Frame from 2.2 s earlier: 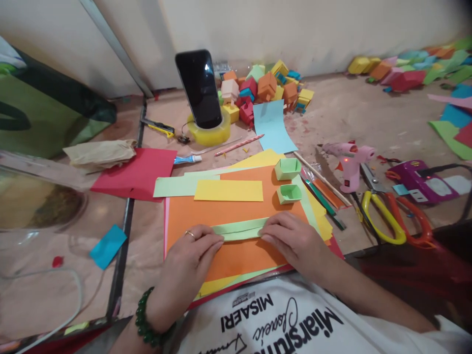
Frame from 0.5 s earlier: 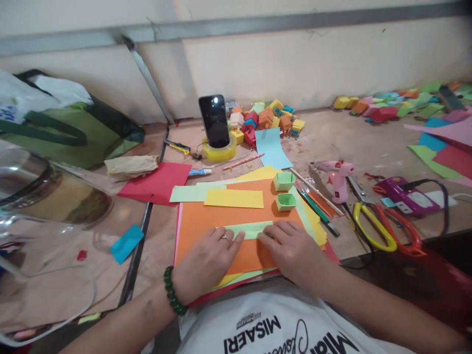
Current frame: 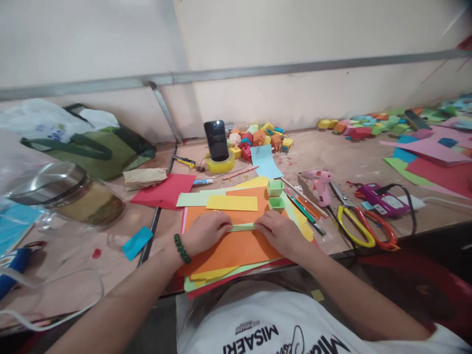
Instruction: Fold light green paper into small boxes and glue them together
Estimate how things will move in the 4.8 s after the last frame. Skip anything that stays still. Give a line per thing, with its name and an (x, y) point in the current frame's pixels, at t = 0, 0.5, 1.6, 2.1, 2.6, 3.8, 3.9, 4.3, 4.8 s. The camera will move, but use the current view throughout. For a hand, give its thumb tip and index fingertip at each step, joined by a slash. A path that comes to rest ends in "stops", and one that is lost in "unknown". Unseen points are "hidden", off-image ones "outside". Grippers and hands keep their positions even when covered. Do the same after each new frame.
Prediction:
narrow folded light green paper strip: (243, 227) (243, 228) (230, 210) (225, 217) (221, 219) stops
left hand: (230, 227)/(230, 233) (227, 227)/(231, 229) (236, 204)/(241, 213) (225, 191)/(237, 205) (230, 199)/(237, 210) (231, 198)/(234, 213) (229, 197)/(235, 211) (229, 197)/(237, 208) (234, 200)/(238, 211)
right hand: (258, 225)/(255, 227) (260, 226)/(256, 225) (227, 188)/(233, 176) (233, 190)/(234, 179) (232, 196)/(229, 189) (233, 194)/(232, 187) (233, 194)/(232, 187) (232, 198)/(232, 191) (232, 199)/(231, 187)

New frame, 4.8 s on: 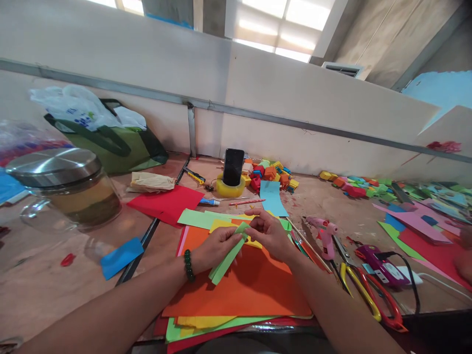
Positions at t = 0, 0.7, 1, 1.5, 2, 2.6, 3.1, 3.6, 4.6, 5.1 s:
narrow folded light green paper strip: (229, 254) (228, 256) (235, 247) (244, 232) (250, 228) (248, 239) (253, 236) (231, 214) (236, 210) (235, 210)
left hand: (249, 233)/(245, 244) (250, 238)/(246, 251) (251, 237)/(250, 248) (253, 240)/(250, 250) (255, 243)/(251, 255) (257, 252)/(250, 259) (257, 257)/(245, 264) (244, 233)/(237, 230) (244, 234)/(242, 232) (246, 229)/(241, 223)
right hand: (243, 229)/(243, 216) (243, 233)/(248, 232) (247, 223)/(252, 214) (243, 227)/(245, 213) (246, 227)/(249, 210) (247, 222)/(249, 209) (252, 217)/(256, 202) (242, 233)/(234, 236) (236, 230)/(243, 234) (240, 229)/(246, 222)

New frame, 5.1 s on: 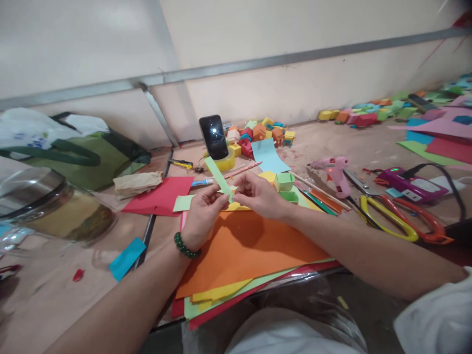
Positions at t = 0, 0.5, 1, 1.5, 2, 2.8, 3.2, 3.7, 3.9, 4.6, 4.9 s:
narrow folded light green paper strip: (220, 178) (230, 173) (240, 177) (240, 186) (241, 215) (231, 218) (234, 221) (229, 192) (224, 171) (240, 185) (243, 207)
left hand: (236, 194)/(232, 190) (237, 197)/(232, 207) (242, 205)/(245, 212) (244, 199)/(242, 214) (234, 197)/(237, 203) (236, 196)/(238, 210) (240, 199)/(240, 214) (216, 182)/(231, 186) (235, 194)/(236, 189) (238, 199)/(240, 207) (237, 197)/(234, 212)
right hand: (232, 197)/(237, 187) (233, 191)/(234, 188) (230, 199)/(238, 199) (231, 198)/(235, 203) (237, 202)/(226, 208) (230, 197)/(232, 198) (234, 192)/(239, 200) (240, 174)/(246, 180) (237, 179)/(241, 185) (231, 197)/(235, 200) (236, 201)/(230, 204)

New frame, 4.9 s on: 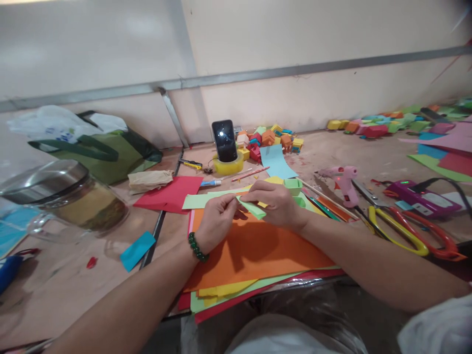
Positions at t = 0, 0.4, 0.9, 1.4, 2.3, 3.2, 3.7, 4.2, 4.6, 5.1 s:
narrow folded light green paper strip: (251, 208) (247, 212) (241, 215) (242, 203) (248, 191) (239, 206) (240, 203) (242, 207) (235, 199) (228, 189)
left hand: (246, 199)/(242, 213) (246, 195)/(245, 203) (241, 203)/(246, 203) (246, 205)/(243, 174) (240, 200)/(241, 212) (241, 196)/(241, 204) (245, 204)/(246, 214) (249, 204)/(249, 215) (247, 202)/(247, 215) (240, 192)/(246, 198)
right hand: (245, 201)/(240, 204) (247, 203)/(240, 207) (244, 196)/(246, 200) (240, 200)/(249, 207) (241, 198)/(244, 198) (247, 205)/(238, 209) (242, 196)/(246, 200) (245, 199)/(245, 204) (243, 198)/(249, 202) (237, 196)/(242, 201)

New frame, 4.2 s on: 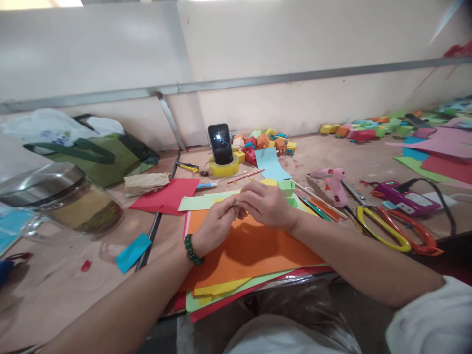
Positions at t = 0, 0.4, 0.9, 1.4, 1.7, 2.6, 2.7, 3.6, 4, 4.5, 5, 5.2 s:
narrow folded light green paper strip: (237, 207) (230, 200) (223, 191) (237, 199) (242, 198) (230, 198) (230, 199) (236, 204) (233, 194) (234, 198) stops
left hand: (243, 205)/(244, 215) (242, 203)/(242, 216) (235, 193)/(242, 199) (239, 202)/(238, 213) (239, 206)/(239, 216) (236, 198)/(234, 206) (236, 199)/(235, 207) (244, 207)/(246, 215) (243, 199)/(245, 197) (239, 212)/(237, 221) (244, 203)/(241, 215) (241, 205)/(243, 207)
right hand: (240, 200)/(240, 205) (238, 199)/(245, 203) (232, 197)/(238, 202) (233, 199)/(240, 202) (235, 200)/(239, 205) (235, 212)/(232, 211) (235, 211)/(232, 211) (237, 199)/(244, 204) (237, 193)/(241, 198) (234, 202)/(238, 207) (238, 201)/(238, 208) (241, 203)/(237, 212)

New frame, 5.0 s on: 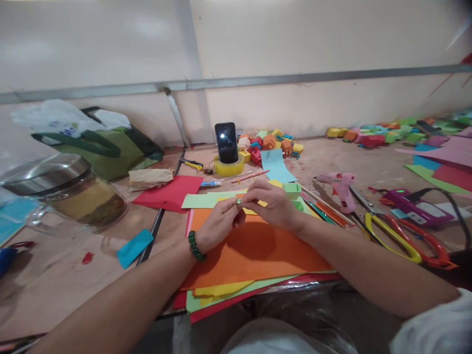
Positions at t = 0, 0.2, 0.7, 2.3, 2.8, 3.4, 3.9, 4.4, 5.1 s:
narrow folded light green paper strip: (239, 202) (239, 200) (240, 203) hidden (202, 196) stops
yellow paper strip: (248, 210) (248, 210) (248, 210) (237, 214) (292, 198) (249, 251) (263, 242) (247, 263) (264, 239)
wide light green paper strip: (203, 201) (203, 201) (203, 201) (222, 202) (236, 206) (259, 214) (263, 212) (265, 220) hidden
left hand: (249, 204)/(245, 216) (245, 206)/(248, 208) (249, 206)/(254, 207) (218, 203)/(216, 199) (249, 219)/(246, 215) (269, 232)/(271, 232) (274, 224)/(275, 226) (278, 237)/(271, 249) (251, 230)/(248, 219)
right hand: (243, 201)/(242, 208) (246, 204)/(241, 212) (243, 201)/(243, 198) (266, 226)/(255, 226) (312, 205)/(303, 212) (282, 253)/(270, 250) (296, 221)/(291, 209) (278, 225)/(276, 213) (295, 227)/(293, 223)

